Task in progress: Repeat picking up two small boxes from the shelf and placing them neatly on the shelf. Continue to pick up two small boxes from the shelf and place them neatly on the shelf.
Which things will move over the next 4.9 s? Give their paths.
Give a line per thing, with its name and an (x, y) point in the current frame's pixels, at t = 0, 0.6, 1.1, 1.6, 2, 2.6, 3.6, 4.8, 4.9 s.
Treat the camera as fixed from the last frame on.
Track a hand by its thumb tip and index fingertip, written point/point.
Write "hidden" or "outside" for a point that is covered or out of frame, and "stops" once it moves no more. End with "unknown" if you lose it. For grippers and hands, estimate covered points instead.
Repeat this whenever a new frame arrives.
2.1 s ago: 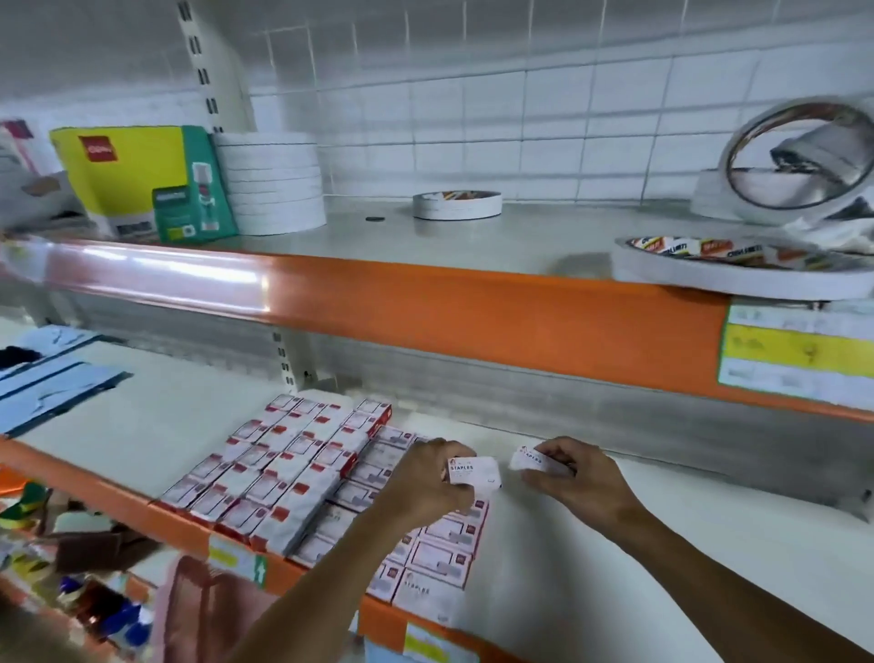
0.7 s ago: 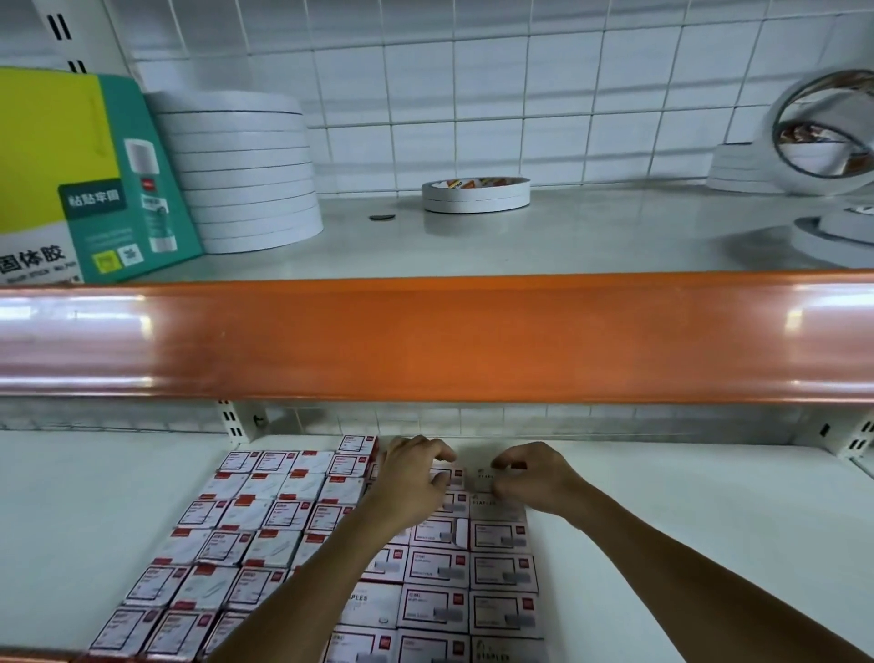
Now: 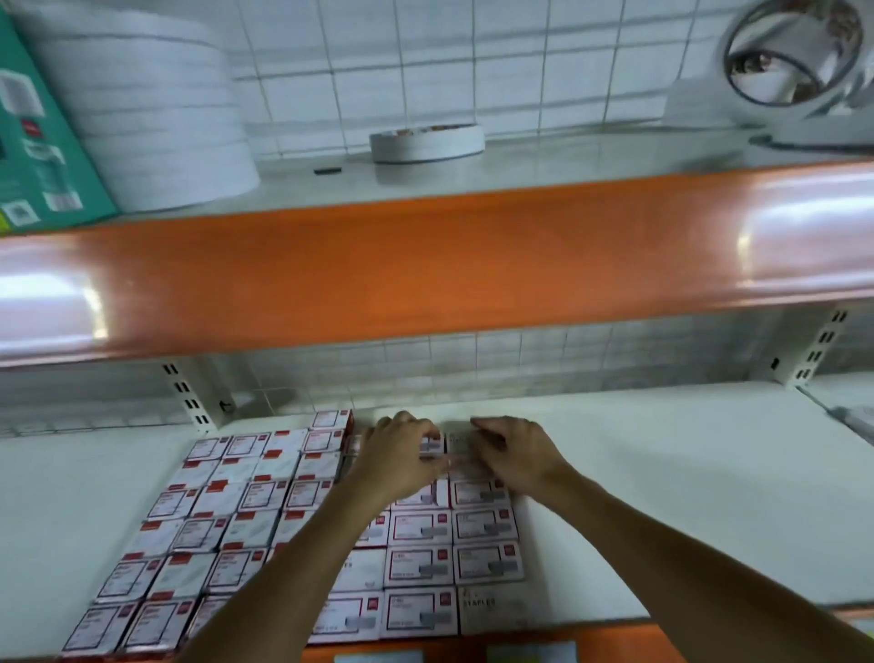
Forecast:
left hand: (454, 456)/(440, 432) (567, 455)/(569, 435) outside outside outside outside outside outside outside
right hand: (478, 435)/(471, 424) (601, 467)/(598, 449) outside outside outside outside outside outside outside

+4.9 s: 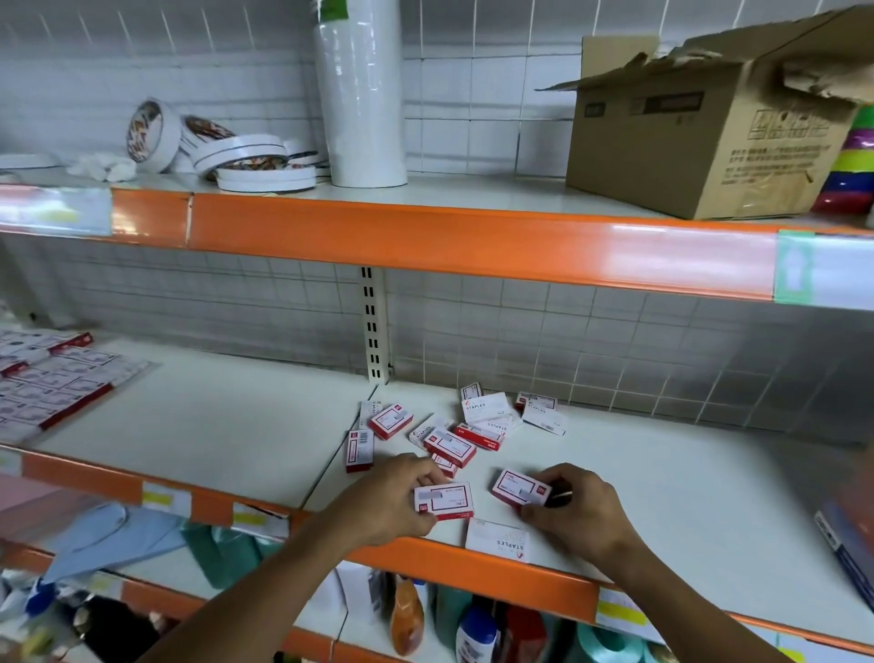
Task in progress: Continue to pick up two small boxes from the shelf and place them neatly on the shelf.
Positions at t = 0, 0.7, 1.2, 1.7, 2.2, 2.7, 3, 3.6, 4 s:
small red and white staples box: (444, 500) (394, 472) (236, 458) (74, 451) (61, 434) (59, 438) (58, 442) (63, 435) (63, 435)
small red and white staples box: (520, 488) (471, 462) (316, 450) (159, 433) (115, 398) (106, 393) (101, 396) (82, 418) (86, 423)
left hand: (439, 522)/(449, 484) (408, 478)/(396, 448) (226, 455)/(218, 459) (54, 442)/(50, 438) (51, 417)/(46, 412) (47, 420)/(47, 413) (44, 426)/(54, 420) (35, 392)/(38, 391) (36, 400)/(41, 399)
right hand: (520, 512)/(532, 485) (474, 487)/(482, 461) (316, 473)/(325, 450) (154, 452)/(163, 431) (109, 407)/(122, 392) (97, 400)/(109, 386) (86, 405)/(100, 390) (73, 414)/(81, 405) (80, 417)/(85, 417)

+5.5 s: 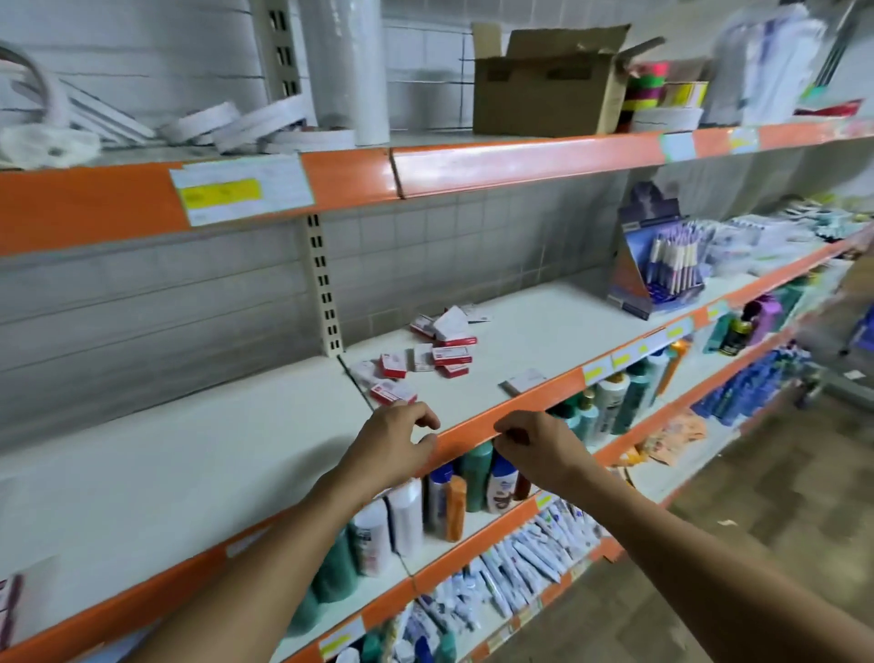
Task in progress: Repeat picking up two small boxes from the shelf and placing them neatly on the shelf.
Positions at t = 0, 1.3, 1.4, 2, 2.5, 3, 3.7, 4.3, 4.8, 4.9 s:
small red and white staples box: (452, 354) (446, 332) (443, 328) (445, 366) (448, 375) (451, 393) (432, 387) (413, 376) (354, 441) (328, 465)
small red and white staples box: (456, 369) (456, 369) (450, 363) (456, 380) (465, 388) (481, 372) (465, 371) (451, 369) (393, 395) (369, 412)
left hand: (433, 435)/(439, 425) (448, 348)/(438, 332) (444, 344)/(436, 330) (445, 383)/(434, 363) (454, 391)/(435, 360) (455, 380)/(450, 367) (423, 381)/(417, 361) (427, 394)/(403, 372) (372, 452)/(343, 436) (352, 474)/(315, 461)
right hand: (501, 437)/(493, 430) (463, 354)/(454, 340) (461, 362)/(449, 340) (473, 382)/(462, 351) (484, 379)/(469, 369) (497, 372)/(484, 354) (478, 367)/(465, 357) (469, 370)/(456, 360) (417, 396)/(398, 391) (389, 416)/(377, 407)

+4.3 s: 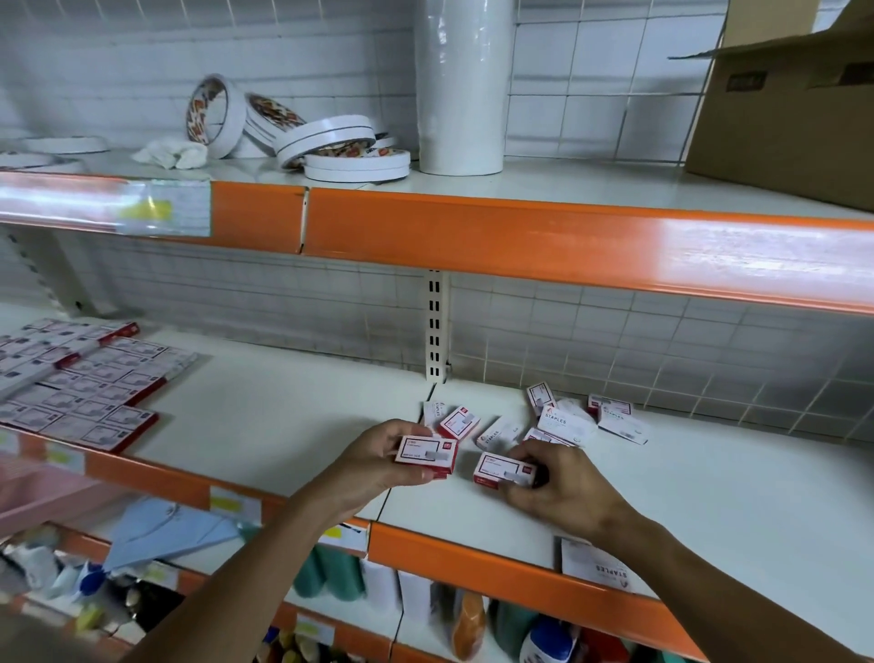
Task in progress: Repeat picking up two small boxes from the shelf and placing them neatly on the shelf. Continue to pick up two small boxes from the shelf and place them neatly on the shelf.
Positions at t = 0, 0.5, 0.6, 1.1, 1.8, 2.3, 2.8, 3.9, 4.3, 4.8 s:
small red and white staples box: (426, 452) (319, 476) (280, 481) (109, 469) (130, 392) (169, 394) (165, 404) (159, 403) hidden hidden
small red and white staples box: (504, 472) (400, 457) (367, 459) (210, 432) (184, 374) (195, 358) (197, 363) (170, 386) stops
left hand: (428, 481)/(429, 440) (321, 500)/(315, 465) (280, 506)/(275, 470) (94, 492)/(93, 460) (117, 404)/(118, 380) (153, 398)/(164, 376) (158, 387)/(174, 379) (133, 365)/(137, 366) (168, 375)/(175, 380) (234, 424)/(246, 426)
right hand: (497, 490)/(497, 466) (394, 477)/(399, 456) (362, 477)/(366, 459) (200, 451)/(209, 437) (174, 383)/(181, 374) (184, 366)/(195, 357) (186, 369)/(195, 363) (168, 383)/(182, 371) (198, 400)/(209, 389) (248, 474)/(266, 456)

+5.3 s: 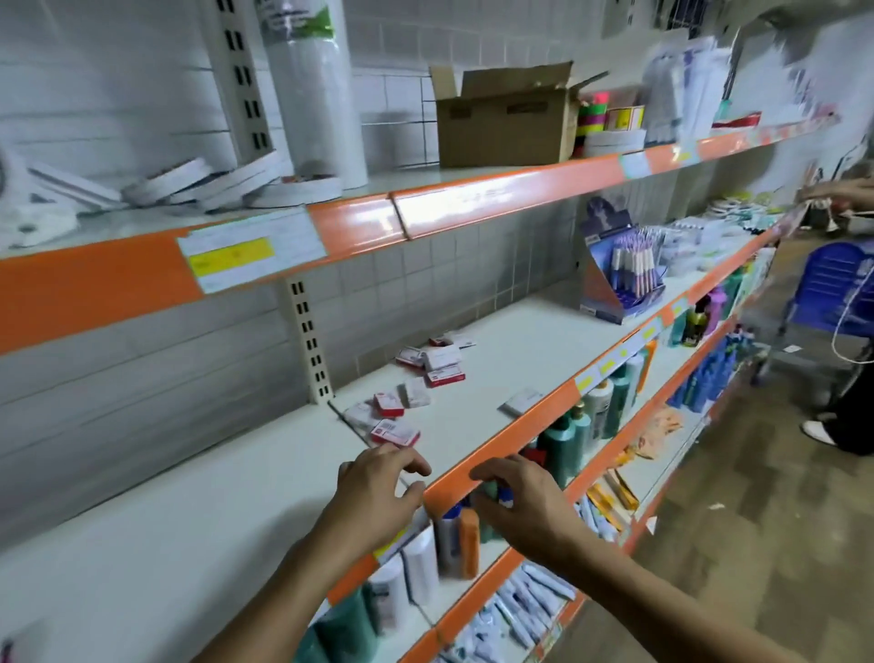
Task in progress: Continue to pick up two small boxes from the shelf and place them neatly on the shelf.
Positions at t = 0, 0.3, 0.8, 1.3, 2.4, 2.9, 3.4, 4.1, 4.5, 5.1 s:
small red and white staples box: (411, 358) (411, 358) (411, 358) (412, 356) (415, 368) (437, 414) (441, 415) (383, 443) (278, 551) outside
small red and white staples box: (445, 375) (445, 375) (445, 375) (444, 373) (465, 387) (475, 400) (481, 379) (426, 402) (334, 486) (160, 597)
left hand: (423, 477)/(431, 465) (472, 442)/(475, 427) (441, 393)/(424, 375) (406, 359)/(413, 341) (435, 360)/(420, 351) (458, 401)/(442, 389) (456, 410)/(443, 393) (405, 438)/(391, 416) (301, 553)/(283, 522) outside
right hand: (478, 493)/(467, 474) (530, 445)/(526, 428) (488, 397)/(484, 381) (459, 389)/(447, 366) (465, 386)/(458, 372) (493, 380)/(463, 383) (499, 381)/(481, 373) (452, 406)/(430, 400) (363, 491)/(338, 482) (186, 614)/(161, 599)

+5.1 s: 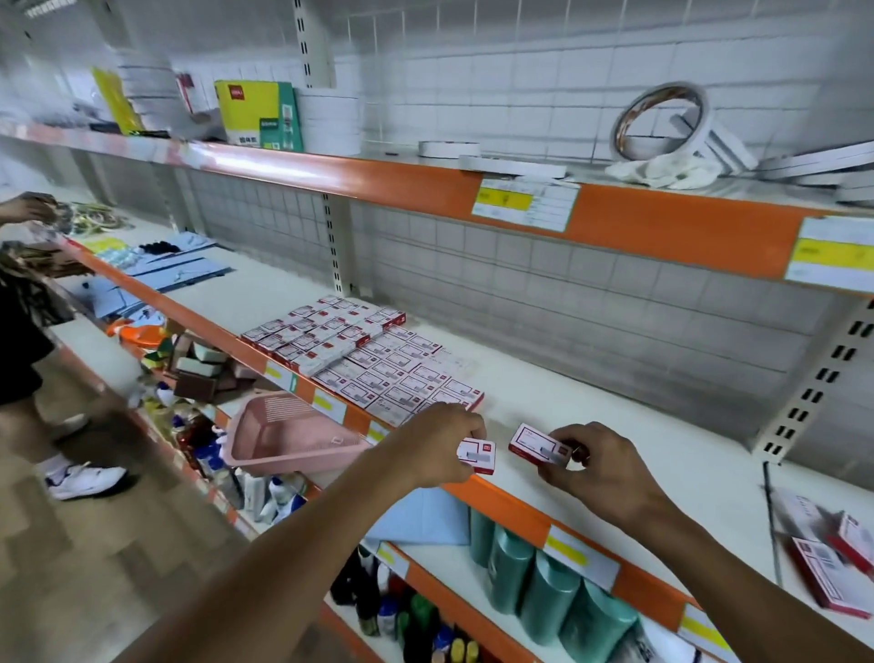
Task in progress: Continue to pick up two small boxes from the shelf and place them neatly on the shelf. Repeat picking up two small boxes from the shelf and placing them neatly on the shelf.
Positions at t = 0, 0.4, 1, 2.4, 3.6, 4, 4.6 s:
small red and white staples box: (475, 455) (457, 410) (474, 369) (455, 353) hidden hidden hidden
small red and white staples box: (541, 447) (514, 398) (514, 363) (485, 360) hidden (477, 360) hidden
left hand: (468, 464)/(484, 432) (456, 417)/(465, 389) (475, 377)/(483, 355) (461, 346)/(473, 348) (508, 379)/(523, 383) (588, 426)/(608, 423) (815, 593)/(846, 564)
right hand: (544, 471)/(543, 448) (515, 420)/(520, 401) (515, 386)/(523, 377) (497, 375)/(502, 360) (520, 399)/(530, 392) (607, 458)/(618, 447) outside

